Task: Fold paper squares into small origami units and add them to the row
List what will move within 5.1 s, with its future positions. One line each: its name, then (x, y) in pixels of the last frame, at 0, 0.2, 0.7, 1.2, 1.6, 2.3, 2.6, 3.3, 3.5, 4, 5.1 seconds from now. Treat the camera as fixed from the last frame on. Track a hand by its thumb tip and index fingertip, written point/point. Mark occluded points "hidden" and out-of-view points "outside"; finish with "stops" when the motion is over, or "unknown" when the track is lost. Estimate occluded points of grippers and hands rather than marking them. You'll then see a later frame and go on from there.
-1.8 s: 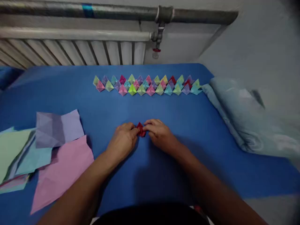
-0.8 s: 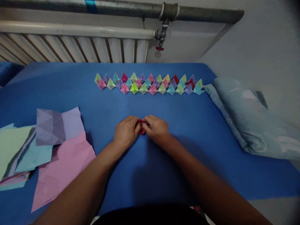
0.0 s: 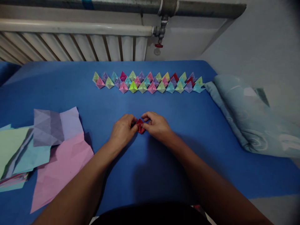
red origami unit: (140, 126) (140, 126) (140, 127) (140, 127) (140, 127) (141, 126) (141, 126) (112, 94) (114, 89) stops
left hand: (136, 124)/(137, 123) (136, 125)/(137, 124) (137, 126)/(137, 124) (139, 128)/(138, 124) (130, 123)/(133, 121) (143, 136)/(144, 134) (140, 134)/(142, 135) (111, 98)/(112, 100) (113, 91)/(113, 93) (115, 90)/(115, 92) (115, 92)/(112, 91)
right hand: (142, 124)/(140, 119) (141, 124)/(140, 120) (140, 126)/(140, 120) (141, 128)/(138, 120) (150, 124)/(149, 122) (152, 125)/(150, 127) (152, 125)/(150, 128) (149, 118)/(148, 121) (150, 117)/(148, 121) (149, 118)/(147, 122) (148, 118)/(145, 122)

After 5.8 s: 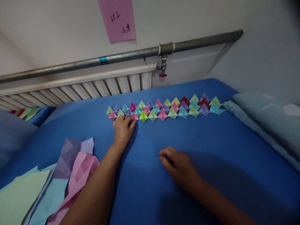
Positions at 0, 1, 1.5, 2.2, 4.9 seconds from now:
creased pink paper square: (82, 173) (82, 173) (82, 173) (82, 173) outside
left hand: (135, 120)/(134, 119) (124, 122)/(122, 120) (126, 123)/(125, 120) (126, 123)/(125, 121) outside
right hand: (162, 156)/(160, 160) (163, 156)/(160, 160) (161, 156)/(159, 160) (161, 156)/(159, 160) (161, 167)/(159, 169)

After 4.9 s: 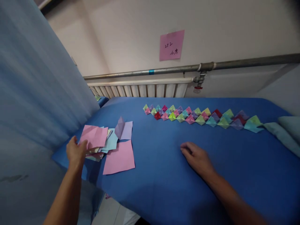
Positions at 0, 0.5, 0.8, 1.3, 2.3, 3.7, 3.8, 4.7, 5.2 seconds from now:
lavender paper square: (124, 129) (125, 129) (137, 130) (168, 169) (178, 193) (176, 185) (178, 185) (177, 183) (178, 186)
left hand: (89, 138)/(85, 135) (122, 125)/(120, 127) (130, 131)/(130, 131) (159, 164)/(158, 161) (168, 211)/(181, 198) (164, 180)/(169, 172) (173, 188)/(184, 184) (173, 208)/(175, 195) (171, 201)/(174, 194)
right hand: (183, 148)/(181, 150) (184, 149)/(182, 150) (182, 149)/(179, 149) (201, 195)/(186, 176) (208, 224)/(199, 219) (199, 194)/(193, 186) (199, 194)/(193, 186) (194, 184)/(188, 168) (196, 188)/(189, 179)

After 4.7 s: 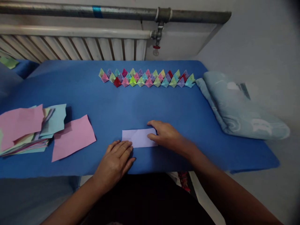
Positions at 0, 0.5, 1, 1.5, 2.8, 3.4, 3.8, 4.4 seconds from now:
left hand: (134, 156)/(135, 147) (131, 152)/(135, 146) (131, 149)/(134, 142) (139, 148)/(144, 146) (144, 143)/(142, 143) (143, 142)/(140, 144) (140, 143)/(137, 144) (146, 148)/(147, 142)
right hand: (150, 133)/(146, 124) (151, 135)/(146, 131) (152, 134)/(145, 132) (155, 138)/(152, 141) (158, 139)/(158, 141) (158, 138)/(159, 140) (158, 139)/(159, 139) (156, 141)/(151, 137)

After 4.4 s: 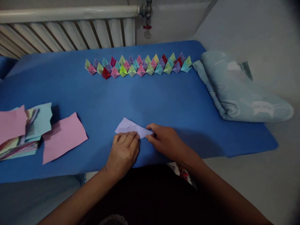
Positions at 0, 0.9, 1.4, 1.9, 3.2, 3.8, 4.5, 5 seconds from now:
lavender paper square: (133, 129) (140, 143) (139, 138) (140, 137) (139, 131) (138, 131) (136, 132) (137, 107)
left hand: (139, 142)/(141, 136) (132, 133)/(131, 136) (133, 139)/(137, 139) (136, 147)/(138, 141) (137, 138)/(136, 139) (135, 141)/(144, 136) (130, 149)/(138, 142) (132, 114)/(131, 112)
right hand: (150, 134)/(145, 130) (138, 132)/(136, 126) (146, 134)/(137, 123) (153, 139)/(147, 141) (156, 134)/(155, 137) (155, 134)/(153, 135) (147, 135)/(147, 136) (144, 114)/(146, 107)

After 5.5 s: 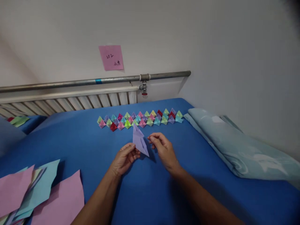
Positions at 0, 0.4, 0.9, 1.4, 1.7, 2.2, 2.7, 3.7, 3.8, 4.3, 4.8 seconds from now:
lavender paper square: (140, 141) (142, 146) (144, 153) (146, 154) (145, 156) (145, 155) (148, 158) (144, 158) (143, 159) (142, 154) (139, 155)
left hand: (136, 143)/(135, 147) (137, 147)/(137, 150) (140, 152)/(139, 155) (138, 153)/(138, 157) (139, 154)/(139, 156) (138, 154)/(139, 156) (141, 156)/(138, 160) (143, 157)/(143, 150) (141, 156)/(141, 149) (139, 155)/(139, 148) (138, 150)/(133, 142)
right hand: (151, 136)/(150, 137) (146, 144)/(147, 138) (147, 144)/(149, 138) (148, 144)/(148, 139) (150, 144)/(149, 139) (148, 145)/(148, 140) (145, 153)/(145, 141) (146, 152)/(144, 153) (146, 153)/(143, 152) (147, 151)/(142, 148) (148, 148)/(145, 142)

